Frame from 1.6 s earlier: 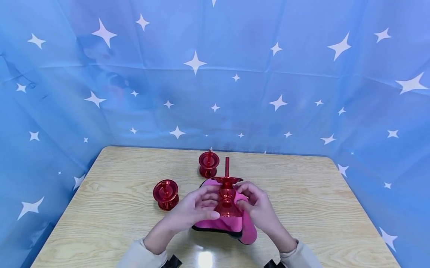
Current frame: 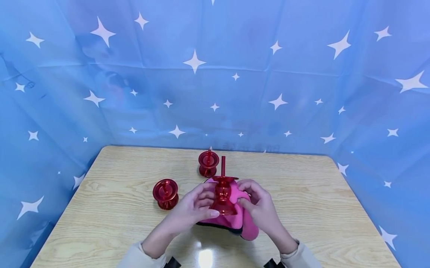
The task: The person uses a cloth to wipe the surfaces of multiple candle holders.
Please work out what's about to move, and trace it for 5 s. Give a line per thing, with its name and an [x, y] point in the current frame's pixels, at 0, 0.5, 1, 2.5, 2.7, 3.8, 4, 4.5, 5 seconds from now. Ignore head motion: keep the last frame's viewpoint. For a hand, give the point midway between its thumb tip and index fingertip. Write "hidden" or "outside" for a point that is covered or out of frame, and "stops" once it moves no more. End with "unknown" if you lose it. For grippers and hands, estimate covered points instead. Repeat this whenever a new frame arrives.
red candle holder: [223, 194] [222, 193] [223, 193] [201, 188] [169, 171] [125, 191] [125, 194] stops
pink cloth with black trim: [237, 208] [237, 207] [237, 208] [229, 199] [230, 191] [292, 182] [293, 186] [294, 191] [289, 196]
left hand: [224, 197] [224, 196] [225, 196] [198, 178] [166, 164] [124, 189] [123, 193] [115, 186] [149, 160]
right hand: [244, 197] [244, 197] [246, 197] [246, 190] [256, 179] [313, 168] [314, 173] [314, 178] [307, 183]

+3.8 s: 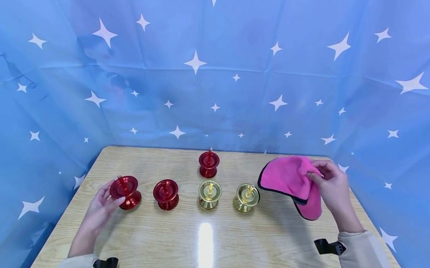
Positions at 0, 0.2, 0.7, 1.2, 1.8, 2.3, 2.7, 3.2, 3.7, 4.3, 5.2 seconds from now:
red candle holder: [209, 163] [209, 163] [209, 163] [209, 163] [209, 163] [207, 166] [202, 169] [205, 158] [234, 174] [224, 186] [225, 193]
pink cloth with black trim: [292, 182] [293, 186] [294, 192] [289, 197] [285, 202] [285, 203] [285, 203] [294, 180] [264, 164] [240, 175] [240, 174]
left hand: [124, 190] [124, 193] [116, 186] [150, 160] [201, 164] [203, 166] [201, 167] [204, 156] [232, 169] [227, 183] [231, 187]
right hand: [314, 169] [314, 173] [314, 179] [307, 184] [301, 190] [299, 192] [299, 190] [315, 169] [288, 168] [246, 194] [240, 192]

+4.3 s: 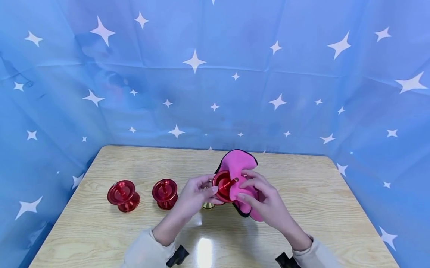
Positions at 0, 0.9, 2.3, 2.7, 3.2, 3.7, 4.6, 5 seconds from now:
red candle holder: [224, 187] [225, 193] [227, 190] [227, 188] [226, 192] [231, 193] [228, 181] [230, 184]
pink cloth with black trim: [240, 175] [240, 174] [241, 171] [243, 173] [241, 175] [245, 176] [247, 185] [246, 197]
right hand: [245, 194] [239, 191] [243, 187] [242, 188] [242, 192] [251, 188] [248, 187] [248, 192]

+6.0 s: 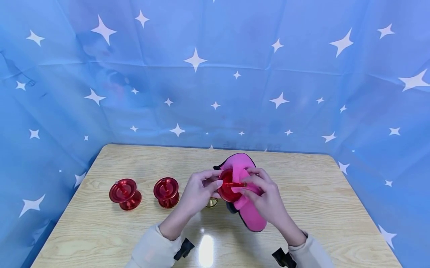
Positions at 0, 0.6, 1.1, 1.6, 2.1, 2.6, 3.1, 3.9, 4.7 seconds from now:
red candle holder: [228, 186] [228, 183] [230, 194] [225, 184] [226, 195] [223, 184] [225, 185] [223, 179] [225, 183]
pink cloth with black trim: [245, 188] [246, 199] [243, 177] [247, 195] [247, 192] [246, 197] [247, 199] [245, 198] [248, 204]

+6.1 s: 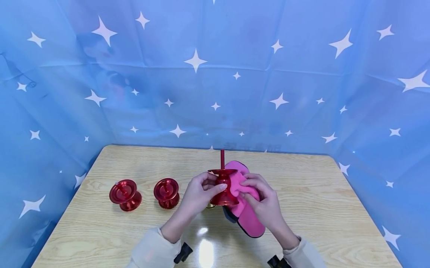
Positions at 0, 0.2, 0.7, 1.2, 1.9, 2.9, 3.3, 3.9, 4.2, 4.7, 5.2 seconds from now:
red candle holder: [224, 187] [222, 187] [227, 190] [223, 186] [223, 188] [223, 185] [227, 185] [222, 189] [226, 189] [224, 191] [212, 168]
pink cloth with black trim: [243, 197] [242, 190] [243, 201] [243, 192] [244, 191] [246, 190] [245, 201] [245, 195] [245, 202] [246, 203] [255, 178]
left hand: [228, 183] [227, 184] [231, 184] [226, 181] [228, 184] [227, 182] [230, 181] [224, 180] [227, 178] [222, 172] [206, 158]
right hand: [245, 190] [245, 193] [247, 194] [248, 195] [247, 197] [249, 196] [249, 194] [250, 198] [250, 197] [251, 197] [274, 174]

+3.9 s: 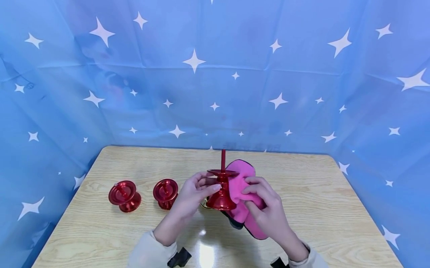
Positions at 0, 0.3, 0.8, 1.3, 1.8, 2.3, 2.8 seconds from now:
red candle holder: [222, 189] [225, 190] [223, 191] [211, 168] [203, 159] [207, 163] [208, 166]
pink cloth with black trim: [244, 196] [245, 202] [245, 203] [254, 178] [291, 175] [290, 186] [296, 190]
left hand: [223, 181] [226, 179] [221, 172] [205, 158] [199, 154] [203, 160] [204, 164]
right hand: [250, 198] [250, 197] [250, 197] [274, 174] [308, 163] [305, 171] [310, 176]

